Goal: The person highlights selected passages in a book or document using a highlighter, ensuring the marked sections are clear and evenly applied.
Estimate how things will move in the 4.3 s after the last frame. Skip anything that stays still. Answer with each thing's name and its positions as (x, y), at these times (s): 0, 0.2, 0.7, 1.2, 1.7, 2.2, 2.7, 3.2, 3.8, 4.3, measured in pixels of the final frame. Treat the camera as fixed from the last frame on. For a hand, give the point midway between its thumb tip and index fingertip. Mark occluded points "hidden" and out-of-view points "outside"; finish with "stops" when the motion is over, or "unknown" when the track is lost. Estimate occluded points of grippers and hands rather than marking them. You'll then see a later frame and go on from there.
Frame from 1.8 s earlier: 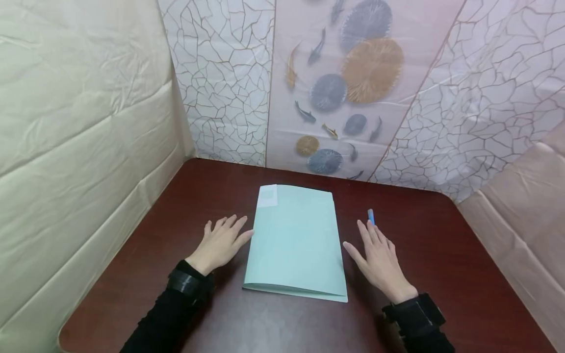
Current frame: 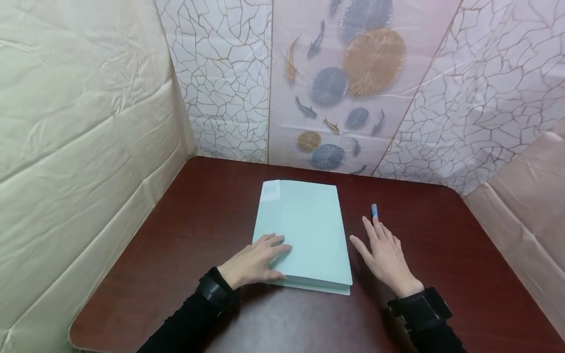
mint green folder with clipped pages: (302, 233) (302, 233) (302, 229) (298, 225) (296, 220) (293, 216) (286, 215) (275, 220) (263, 218) (258, 215)
left hand: (294, 262) (292, 261) (289, 254) (282, 243) (276, 237) (272, 229) (271, 223) (254, 215) (234, 231) (222, 233)

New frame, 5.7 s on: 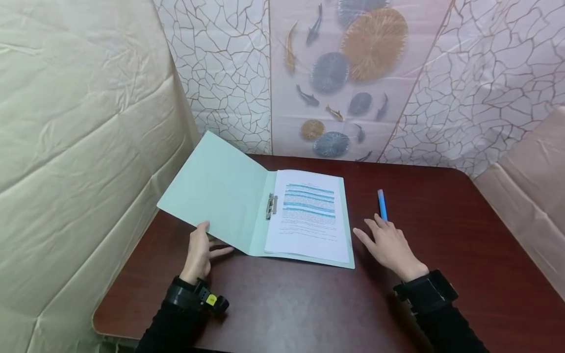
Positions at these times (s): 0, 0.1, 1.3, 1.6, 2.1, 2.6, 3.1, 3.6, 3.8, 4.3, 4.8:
blue highlighter: (382, 207) (382, 207) (382, 207) (382, 207) (382, 207) (382, 207) (383, 208) (380, 204) (379, 202) (366, 203) (355, 200)
clear highlighter cap: (380, 192) (380, 192) (380, 192) (380, 192) (380, 192) (380, 192) (380, 193) (370, 192) (366, 193) (350, 206) (335, 204)
left hand: (221, 220) (221, 221) (227, 224) (234, 232) (253, 254) (274, 251) (280, 245) (279, 241) (280, 235) (282, 233) (286, 230)
right hand: (365, 225) (365, 225) (367, 227) (370, 226) (377, 221) (391, 221) (390, 222) (397, 214) (396, 210) (390, 203) (380, 195)

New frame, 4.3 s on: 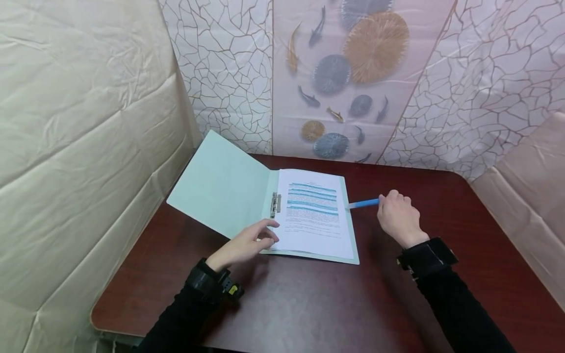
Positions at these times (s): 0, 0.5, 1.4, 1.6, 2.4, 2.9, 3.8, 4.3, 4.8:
blue highlighter: (366, 203) (356, 200) (340, 207) (337, 208) (327, 210) (323, 220) (319, 225) stops
clear highlighter cap: (350, 206) (336, 204) (320, 214) (315, 217) (305, 222) (304, 223) hidden hidden hidden
left hand: (282, 232) (286, 229) (303, 222) (309, 222) (321, 221) (319, 226) stops
right hand: (389, 204) (380, 196) (367, 199) (364, 199) (352, 201) (332, 214) (324, 227) stops

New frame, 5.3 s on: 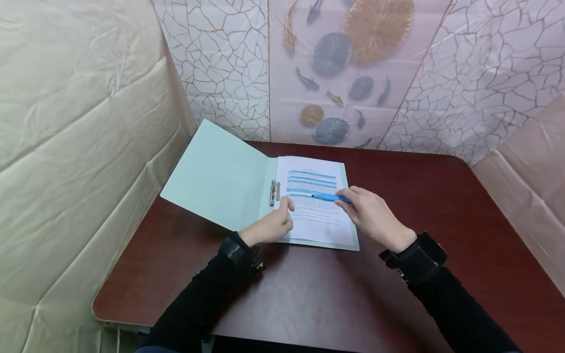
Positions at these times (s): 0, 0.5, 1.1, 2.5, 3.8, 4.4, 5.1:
blue highlighter: (331, 198) (337, 187) (354, 180) (363, 168) (357, 175) (343, 178) (319, 185)
clear highlighter cap: hidden (299, 235) (296, 246) (292, 250) stops
left hand: (300, 216) (306, 246) (303, 251) (295, 225) (297, 228) stops
right hand: (340, 202) (346, 193) (357, 175) (362, 167) (352, 173) (340, 177) (318, 184)

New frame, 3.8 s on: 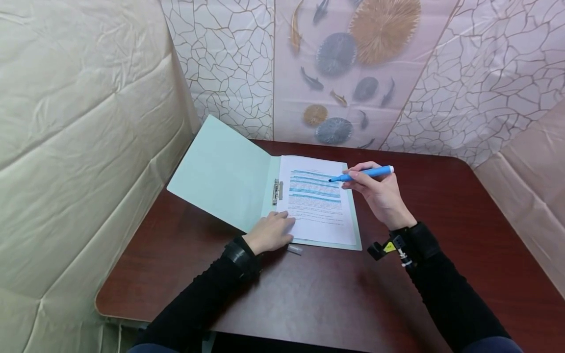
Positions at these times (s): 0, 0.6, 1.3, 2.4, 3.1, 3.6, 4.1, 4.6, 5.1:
blue highlighter: (362, 175) (348, 177) (323, 185) (312, 190) (309, 192) (307, 193) stops
right hand: (357, 173) (344, 177) (322, 183) (310, 188) (307, 190) (305, 191) stops

